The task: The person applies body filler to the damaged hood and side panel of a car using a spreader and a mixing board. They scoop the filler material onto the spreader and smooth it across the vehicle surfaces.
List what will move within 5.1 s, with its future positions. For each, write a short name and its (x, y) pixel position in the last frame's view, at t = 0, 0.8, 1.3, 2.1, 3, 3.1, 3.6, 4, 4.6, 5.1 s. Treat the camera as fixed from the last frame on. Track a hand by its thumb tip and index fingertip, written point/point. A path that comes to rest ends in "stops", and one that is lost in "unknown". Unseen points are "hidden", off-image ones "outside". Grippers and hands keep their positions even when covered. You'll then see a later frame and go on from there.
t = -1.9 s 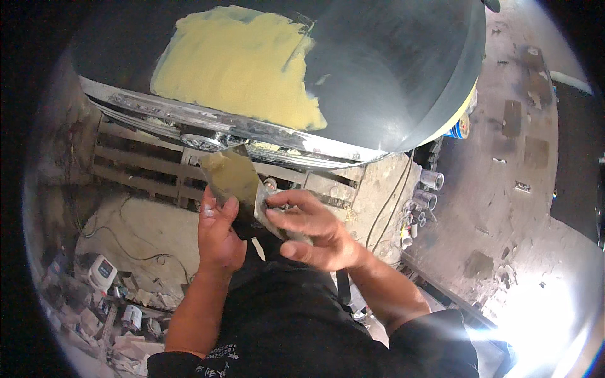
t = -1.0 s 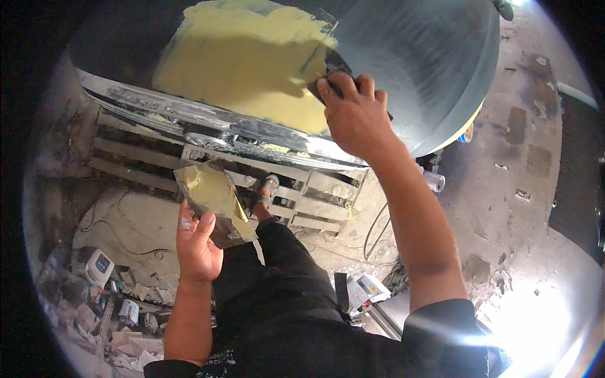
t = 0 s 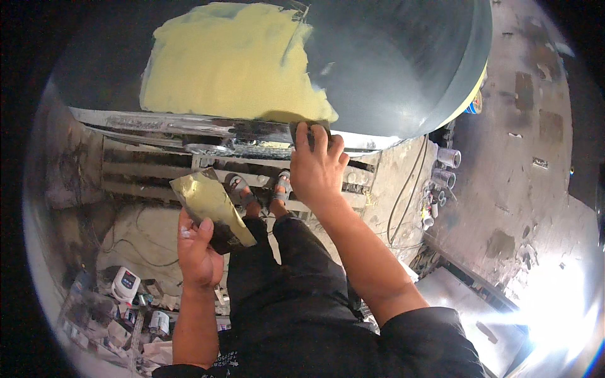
metal mixing board with yellow filler: (213, 208) (207, 201) (230, 167) (240, 170) (236, 209) (236, 208) (238, 209) (240, 217) (237, 218) (235, 214)
dark flat filler spreader: (309, 133) (285, 157) (284, 190) (293, 159) (318, 55) (319, 57) (335, 101) (345, 128) (317, 46) (329, 71)
left hand: (209, 222)/(199, 194) (201, 213)/(188, 185) (233, 198)/(227, 169) (238, 200)/(228, 173) (238, 225)/(228, 208) (238, 224)/(228, 207) (241, 225)/(231, 207) (242, 232)/(234, 215) (239, 234)/(227, 215) (237, 229)/(226, 210)
right hand: (301, 156)/(306, 127) (276, 179)/(288, 149) (286, 224)/(279, 195) (317, 193)/(297, 163) (324, 77)/(303, 55) (326, 80)/(306, 58) (341, 127)/(324, 102) (348, 153)/(339, 128) (324, 68)/(302, 48) (337, 92)/(329, 69)

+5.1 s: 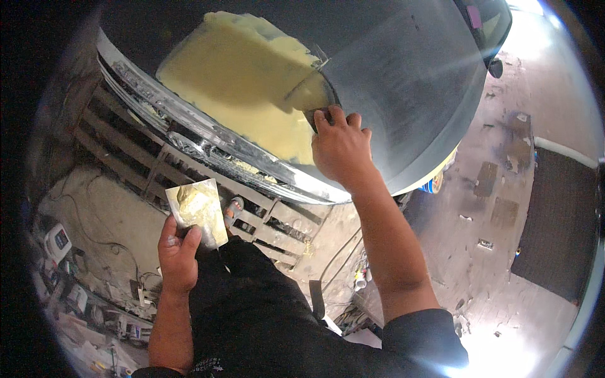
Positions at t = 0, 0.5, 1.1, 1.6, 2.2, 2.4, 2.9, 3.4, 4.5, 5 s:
metal mixing board with yellow filler: (198, 214) (194, 215) (202, 201) (199, 187) (184, 204) (191, 201) (194, 201) (182, 169) (187, 147) (185, 149)
dark flat filler spreader: (324, 119) (311, 156) (278, 194) (320, 150) (310, 119) (304, 142) (291, 185) (307, 171) (297, 185) (302, 192)
left hand: (195, 228)/(190, 207) (189, 227)/(188, 205) (195, 209)/(197, 180) (189, 204)/(186, 165) (179, 215)/(177, 187) (184, 213)/(182, 184) (186, 215)/(182, 181) (171, 178)/(179, 141) (175, 154)/(201, 121) (172, 152)/(197, 124)
right hand: (323, 138)/(325, 117) (302, 171)/(313, 153) (263, 217)/(278, 190) (307, 174)/(313, 145) (306, 141)/(308, 115) (297, 163)/(304, 138) (278, 201)/(294, 179) (294, 170)/(310, 166) (276, 188)/(304, 184) (288, 193)/(311, 192)

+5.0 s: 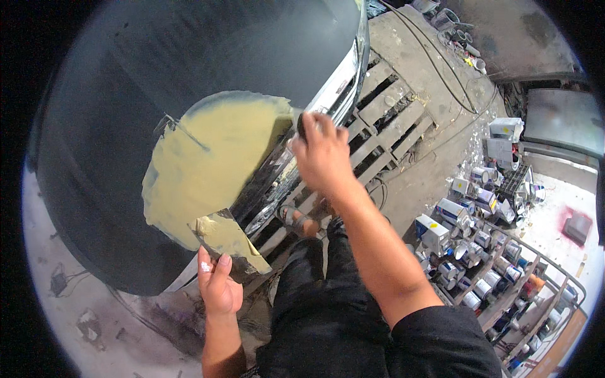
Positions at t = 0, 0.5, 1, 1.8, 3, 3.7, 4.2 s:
metal mixing board with yellow filler: (229, 244) (226, 240) (224, 240) (218, 244) (225, 263) (232, 257) (232, 262)
dark flat filler spreader: (302, 127) (273, 165) (279, 175) (288, 129) (186, 106) (186, 98) (209, 110)
left hand: (226, 258)/(214, 230) (222, 256)/(208, 229) (222, 253)/(209, 226) (214, 255)/(201, 231) (228, 274)/(213, 256) (237, 267)/(219, 253) (236, 271)/(219, 258)
right hand: (299, 144)/(306, 116) (276, 177)/(281, 150) (278, 197)/(279, 165) (286, 146)/(292, 120) (207, 112)/(182, 118) (206, 109)/(181, 109) (229, 117)/(203, 119)

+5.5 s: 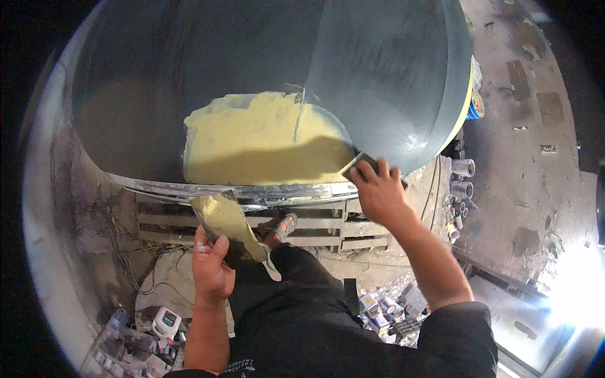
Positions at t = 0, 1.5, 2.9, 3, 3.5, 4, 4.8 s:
metal mixing board with yellow filler: (228, 226) (79, 235) (50, 277) (50, 276) (41, 256) hidden hidden
dark flat filler spreader: (362, 169) (159, 285) hidden (45, 252) (64, 214) (58, 169) (43, 163)
left hand: (225, 240)/(217, 214) (72, 244)/(80, 224) (50, 281)/(46, 269) (49, 279)/(45, 267) (40, 258)/(39, 253) unknown
right hand: (364, 191)/(353, 168) (163, 287)/(167, 270) unknown

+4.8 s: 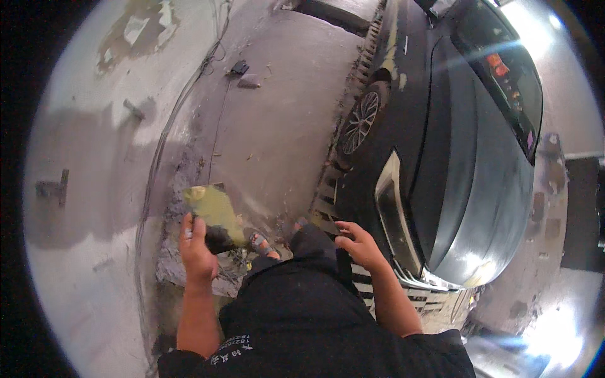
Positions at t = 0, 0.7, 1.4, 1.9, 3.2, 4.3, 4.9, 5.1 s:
metal mixing board with yellow filler: (215, 217) (293, 93) (326, 31) (371, 81) (337, 88) (351, 96) (351, 103) (350, 105)
dark flat filler spreader: (329, 228) (328, 75) (355, 94) (319, 159) (294, 135) (337, 138) (339, 140) (333, 143)
left hand: (197, 220)/(197, 210) (286, 94)/(288, 86) (318, 28)/(325, 28) (366, 64)/(368, 70) (343, 82)/(347, 90) (353, 94)/(364, 99) (351, 102)/(365, 108) (347, 103)/(361, 108)
right hand: (338, 238)/(339, 223) (322, 102)/(327, 74) (354, 96)/(359, 95) (300, 141)/(304, 145) (293, 126)/(300, 137) (338, 131)/(341, 141) (338, 131)/(341, 142) (333, 138)/(338, 144)

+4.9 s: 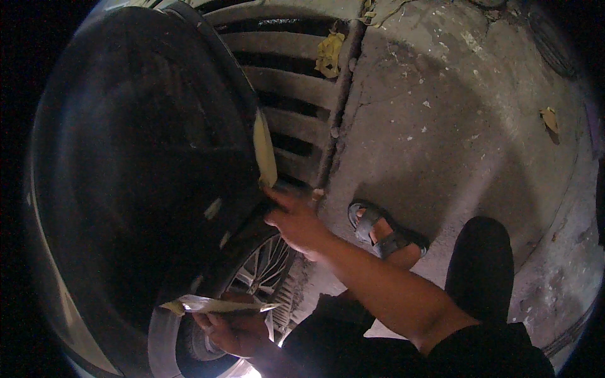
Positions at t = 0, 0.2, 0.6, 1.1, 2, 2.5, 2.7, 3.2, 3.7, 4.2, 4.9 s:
metal mixing board with yellow filler: (219, 306) (216, 305) (213, 299) (212, 293) (215, 290) (213, 292) (215, 292) (214, 291) (222, 270) (214, 280) (214, 284)
dark flat filler spreader: (268, 193) (277, 186) (274, 182) (276, 164) (273, 139) (272, 134) (278, 138) (267, 164) (277, 251) (268, 138) (258, 180)
left hand: (211, 316)/(190, 295) (221, 311)/(187, 303) (207, 308)/(188, 291) (201, 305)/(190, 288) (204, 305)/(191, 285) (210, 303)/(190, 289) (210, 300)/(191, 289) (203, 301)/(189, 284) (226, 286)/(212, 276) (211, 288)/(188, 282) (212, 292)/(186, 289)
right hand: (268, 215)/(264, 187) (274, 204)/(272, 183) (270, 197)/(266, 176) (266, 170)/(268, 157) (271, 156)/(272, 135) (290, 155)/(265, 133) (297, 155)/(268, 139) (285, 187)/(263, 161) (297, 277)/(265, 241) (272, 160)/(270, 132) (264, 203)/(257, 170)

